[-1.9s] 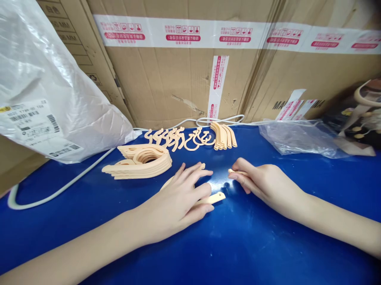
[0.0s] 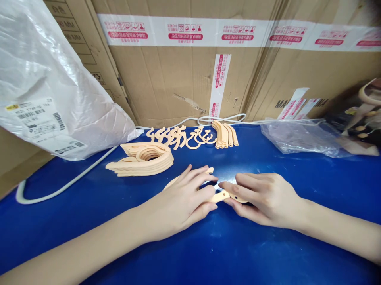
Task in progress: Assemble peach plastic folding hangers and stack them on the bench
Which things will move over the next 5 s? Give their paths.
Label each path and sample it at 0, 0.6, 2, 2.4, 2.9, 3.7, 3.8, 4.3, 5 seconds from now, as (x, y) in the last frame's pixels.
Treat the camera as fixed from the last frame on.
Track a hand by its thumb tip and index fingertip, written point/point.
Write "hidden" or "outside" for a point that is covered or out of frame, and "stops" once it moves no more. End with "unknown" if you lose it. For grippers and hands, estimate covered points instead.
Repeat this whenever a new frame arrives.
peach folding hanger: (193, 192) (196, 193) (202, 199) (205, 205) (207, 207) (214, 194) (214, 194) (222, 193) (218, 190)
small peach hanger clip: (237, 197) (239, 198) (233, 194) (230, 205) (231, 209) (224, 172) (224, 172) (202, 189) (201, 197)
left hand: (214, 205)/(214, 204) (214, 206)/(211, 207) (198, 184)/(202, 179) (200, 185)/(203, 180) (202, 184)/(204, 182) (190, 179)/(208, 184) (189, 179)/(209, 181) (206, 202)/(214, 175) (216, 213)/(213, 171)
right hand: (230, 199)/(224, 190) (228, 206)/(230, 198) (236, 213)/(235, 212) (236, 229)/(229, 225) (242, 228)/(226, 236) (239, 179)/(227, 182) (239, 177)/(228, 180) (234, 192)/(225, 187) (233, 178)/(238, 190)

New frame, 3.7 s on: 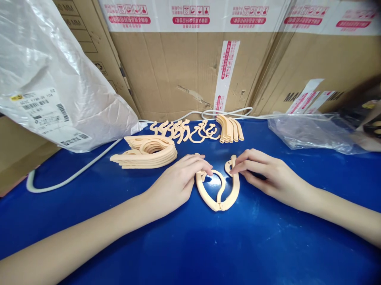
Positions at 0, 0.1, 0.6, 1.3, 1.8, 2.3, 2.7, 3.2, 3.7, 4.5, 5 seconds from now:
peach folding hanger: (218, 188) (219, 188) (227, 188) (223, 184) (223, 183) (222, 184) (221, 189) (161, 135) (146, 141) stops
small peach hanger clip: (229, 166) (229, 166) (206, 183) (205, 190) (205, 189) (206, 190) (214, 200) hidden hidden hidden hidden
left hand: (194, 173)/(213, 178) (193, 172)/(213, 175) (210, 196)/(220, 169) (221, 206)/(219, 164) (225, 212)/(215, 160) (227, 215)/(219, 160) (227, 216)/(232, 171) (168, 151)/(168, 113) (149, 153)/(152, 126) (151, 156)/(155, 129) (151, 157)/(155, 128)
right hand: (245, 174)/(232, 176) (246, 172)/(234, 174) (240, 186)/(230, 182) (241, 172)/(245, 185) (242, 174)/(249, 187) (241, 175)/(248, 190) (242, 187)/(246, 197) (239, 179)/(229, 175) (236, 188)/(221, 168) stops

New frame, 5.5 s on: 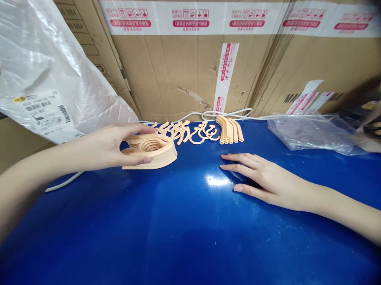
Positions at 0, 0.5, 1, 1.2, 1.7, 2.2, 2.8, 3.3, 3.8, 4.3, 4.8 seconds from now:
left hand: (151, 158)/(155, 130) (148, 156)/(154, 130) (128, 142)/(129, 133) (129, 140)/(133, 135) (131, 140)/(132, 137) (132, 141)/(134, 136) (133, 143)/(136, 138) (134, 142)/(136, 139) (132, 139)/(131, 135) (198, 190)/(206, 163) (203, 199)/(208, 173)
right hand: (236, 189)/(221, 169) (236, 189)/(221, 168) (236, 189)/(221, 168) (236, 189)/(221, 169) (236, 189)/(221, 169) (236, 190)/(221, 169) (236, 189)/(221, 170) (236, 189)/(221, 170) (236, 189)/(221, 169) (236, 188)/(221, 168) (241, 151)/(235, 141)

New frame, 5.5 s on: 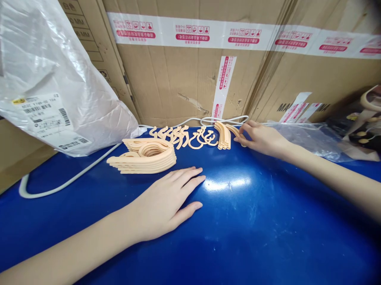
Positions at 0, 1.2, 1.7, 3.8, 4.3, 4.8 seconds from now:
curved peach hanger arm: (236, 133) (222, 202) (217, 202) (224, 213) stops
curved peach hanger arm: (239, 133) (222, 195) (217, 195) (220, 204) stops
peach hanger hook: hidden hidden (208, 139) (201, 149) (187, 178) (186, 178)
left hand: (200, 204)/(207, 180) (208, 212)/(205, 173) (201, 209)/(201, 201) (159, 112)/(148, 115) (166, 136)/(151, 131) unknown
right hand: (236, 138)/(240, 136) (236, 208)/(223, 200) (225, 206)/(218, 199) (209, 156)/(208, 157) (200, 187)/(204, 191) (199, 187)/(201, 190)

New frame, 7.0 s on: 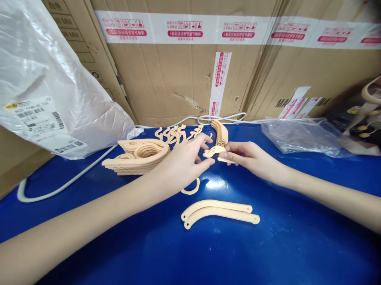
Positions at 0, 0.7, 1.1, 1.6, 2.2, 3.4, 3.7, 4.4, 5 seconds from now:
curved peach hanger arm: (220, 213) (220, 213) (220, 213) (220, 213) (220, 213) (220, 213) (220, 213) (190, 207) (161, 188)
peach hanger hook: (188, 189) (186, 182) (187, 178) (185, 181) (185, 183) (202, 174) (199, 161) (206, 157) (206, 158)
pair of small peach hanger clips: (217, 151) (220, 156) stops
left hand: (214, 160)/(215, 147) (183, 193)/(188, 183) (182, 194)/(189, 180) (175, 195)/(185, 187) (176, 201)/(187, 192) (187, 206)/(191, 196) (195, 224)/(191, 223) (181, 178)/(181, 183) (184, 189)/(185, 190)
right hand: (221, 154)/(225, 163) (223, 162)/(226, 152) (222, 173)/(218, 162) (221, 179)/(215, 173) (221, 182)/(216, 180) (202, 170)/(207, 172) (199, 175)/(208, 180) (202, 164)/(203, 175) (202, 164)/(196, 171)

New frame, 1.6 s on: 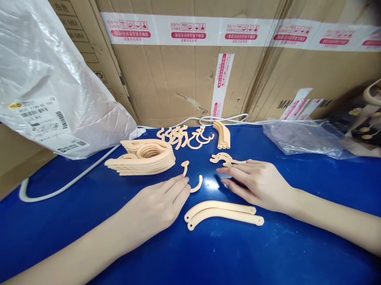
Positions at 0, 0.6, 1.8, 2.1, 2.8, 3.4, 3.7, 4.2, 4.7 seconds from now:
curved peach hanger arm: (224, 214) (224, 214) (224, 214) (224, 214) (194, 208) (164, 188) (171, 196) (172, 189) (174, 185)
peach hanger hook: (189, 181) (189, 183) (207, 174) (204, 161) (211, 157) (210, 158) stops
left hand: (180, 195)/(189, 188) (181, 201)/(191, 193) (192, 206)/(196, 196) (200, 225)/(196, 224) (187, 178)/(186, 183) (188, 189)/(188, 190) (194, 199)/(192, 201) (188, 196)/(194, 198) (184, 193)/(197, 185)
right hand: (226, 180)/(219, 173) (225, 183)/(220, 181) (207, 170)/(211, 172) (203, 176)/(212, 181) (207, 165)/(207, 176) (207, 164)/(200, 172) (205, 167)/(202, 158) (205, 174)/(205, 156) (206, 169)/(206, 156)

